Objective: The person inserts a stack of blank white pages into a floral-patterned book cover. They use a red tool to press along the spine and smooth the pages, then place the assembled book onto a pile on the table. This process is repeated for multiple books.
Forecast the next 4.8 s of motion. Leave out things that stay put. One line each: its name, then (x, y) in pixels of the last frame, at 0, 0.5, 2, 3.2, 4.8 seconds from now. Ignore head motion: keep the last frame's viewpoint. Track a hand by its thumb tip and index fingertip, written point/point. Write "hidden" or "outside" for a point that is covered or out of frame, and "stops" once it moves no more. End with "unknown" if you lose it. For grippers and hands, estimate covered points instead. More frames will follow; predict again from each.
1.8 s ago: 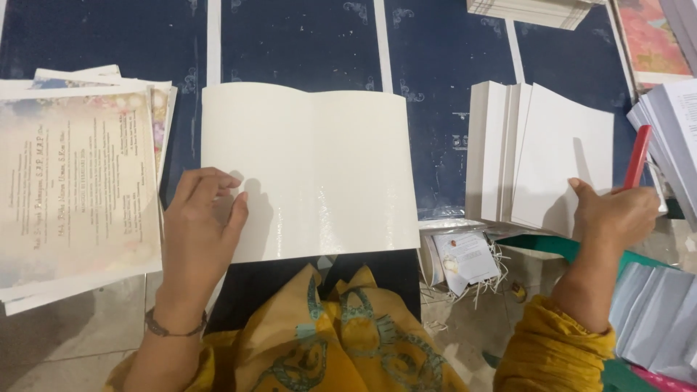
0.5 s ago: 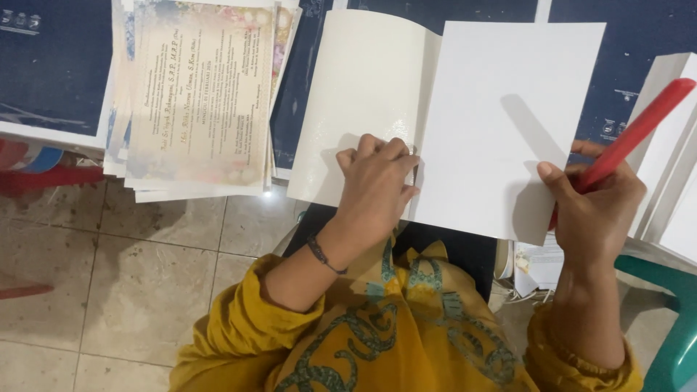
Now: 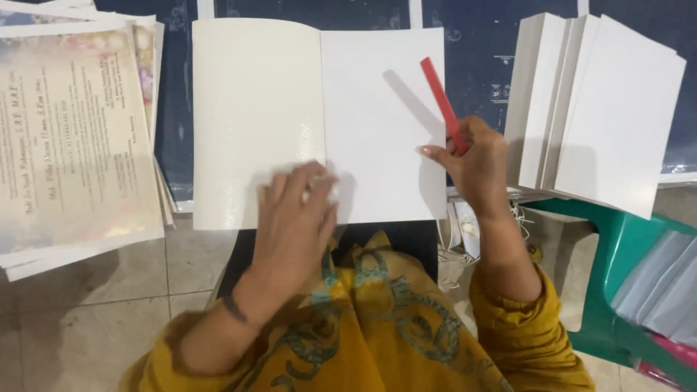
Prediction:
red stick tool: (444, 107) (440, 107) (449, 115) (435, 66) (433, 108)
floral book cover: (320, 125) (323, 121) (369, 117) (372, 129) (33, 157)
left hand: (329, 209)/(335, 185) (256, 235)/(255, 207) (406, 211)/(409, 156) (334, 162)/(311, 130) outside
right hand: (426, 150)/(451, 138) (427, 151)/(450, 140) (449, 153)/(451, 124) (449, 93)/(447, 71) (433, 124)/(444, 120)

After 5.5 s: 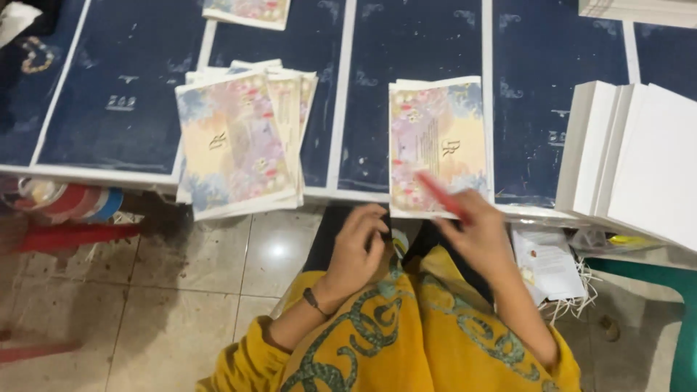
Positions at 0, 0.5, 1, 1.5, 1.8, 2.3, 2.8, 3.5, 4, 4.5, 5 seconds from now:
red stick tool: (441, 196) (399, 187) (417, 187) (541, 166) (620, 174) outside (616, 232) (560, 154) (551, 155) (516, 148) (514, 149)
floral book cover: (440, 147) (444, 145) (452, 135) (447, 129) (422, 138) (435, 131) (421, 122) (418, 134) stops
blank white page insert: (659, 166) (659, 166) (659, 166) (659, 166) (659, 166) (683, 171) (578, 138) (485, 130) (481, 131) (465, 138) (464, 140)
left hand: (379, 232)/(388, 228) (369, 219)/(372, 207) (418, 179)/(407, 152) (349, 176)/(363, 154) (331, 185)/(341, 169) (371, 169)/(372, 151) (426, 169)/(429, 150) (421, 193)/(421, 173) (418, 189)/(420, 169) stops
right hand: (436, 219)/(442, 203) (412, 204)/(410, 193) (441, 194)/(430, 188) (518, 184)/(528, 189) (591, 192)/(613, 198) (681, 199)/outside (608, 173)/(623, 166) (516, 164)/(531, 160) (512, 165)/(525, 162) (501, 176)/(518, 172) (499, 175)/(521, 172)

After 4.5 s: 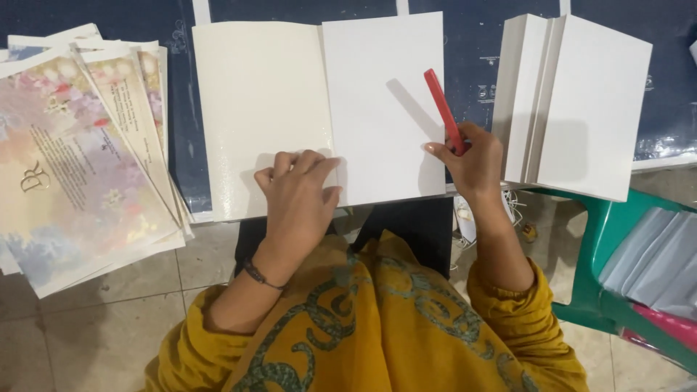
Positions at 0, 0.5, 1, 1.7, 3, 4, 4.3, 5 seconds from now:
red stick tool: (444, 112) (442, 113) (428, 128) (419, 139) (378, 155) (445, 153) (482, 128) (289, 147)
floral book cover: (323, 115) (326, 115) (324, 126) (329, 118) (281, 117) (344, 122) (269, 112) (303, 161)
blank white page insert: (386, 109) (386, 110) (377, 123) (382, 115) (350, 128) hidden hidden hidden
left hand: (333, 191)/(336, 165) (335, 191)/(336, 167) (341, 178)/(337, 106) (340, 175)/(339, 107) (310, 171)/(314, 166) (385, 212)/(389, 168) (224, 203)/(225, 170) (277, 230)/(287, 231)
right hand: (431, 147)/(448, 139) (429, 146)/(451, 139) (420, 157)/(437, 137) (411, 166)/(429, 139) (386, 180)/(388, 155) (421, 159)/(419, 141) (440, 142)/(437, 138) (266, 156)/(269, 115)

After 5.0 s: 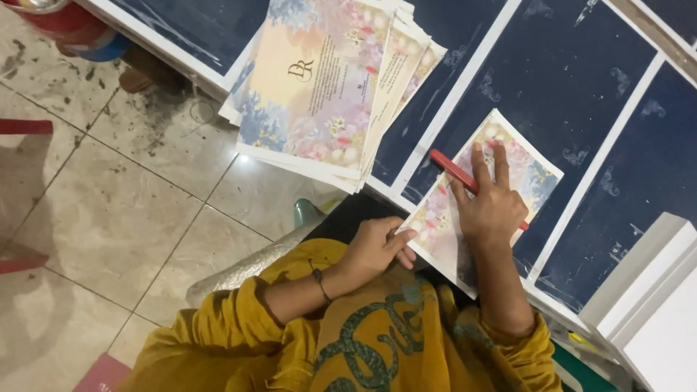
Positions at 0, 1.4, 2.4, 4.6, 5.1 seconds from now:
red stick tool: (470, 183) (591, 198) (559, 172) (542, 202) (550, 220)
floral book cover: (479, 201) (483, 183) (484, 186) (343, 85) (321, 70)
left hand: (415, 235)/(415, 240) (470, 300)/(507, 259) (439, 236)/(486, 227) (320, 9)/outside outside
right hand: (447, 176)/(474, 150) (585, 228)/(603, 208) (561, 197)/(568, 178) (526, 218)/(540, 207) (538, 229)/(568, 223)

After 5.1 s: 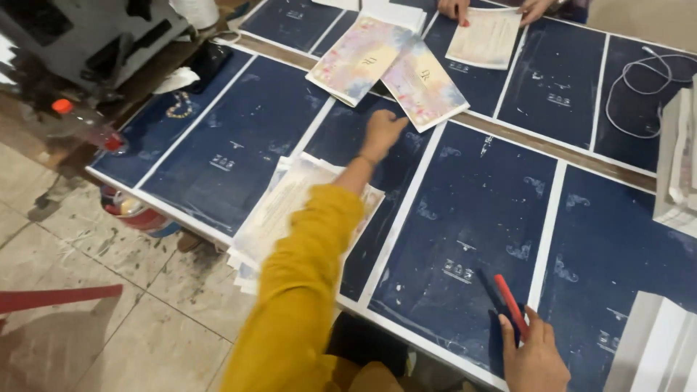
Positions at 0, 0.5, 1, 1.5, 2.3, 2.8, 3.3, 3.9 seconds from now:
red stick tool: (512, 307) (509, 304) (583, 352) outside outside (557, 389) (549, 354) outside
floral book cover: (425, 85) (431, 89) (466, 276) outside (514, 346) (506, 348) (450, 297) (447, 296)
left hand: (407, 118)/(393, 130) (435, 121)/(433, 121) (425, 286)/(433, 270) (446, 307)/(446, 313) outside (477, 380)/(481, 372) (351, 293)/(347, 290) (343, 270)/(346, 267)
right hand: (503, 317)/(531, 307) (501, 314)/(529, 302) (554, 354)/(553, 348) outside/(543, 377) (516, 388)/(511, 381) outside/(539, 386) (537, 379)/(553, 373) outside

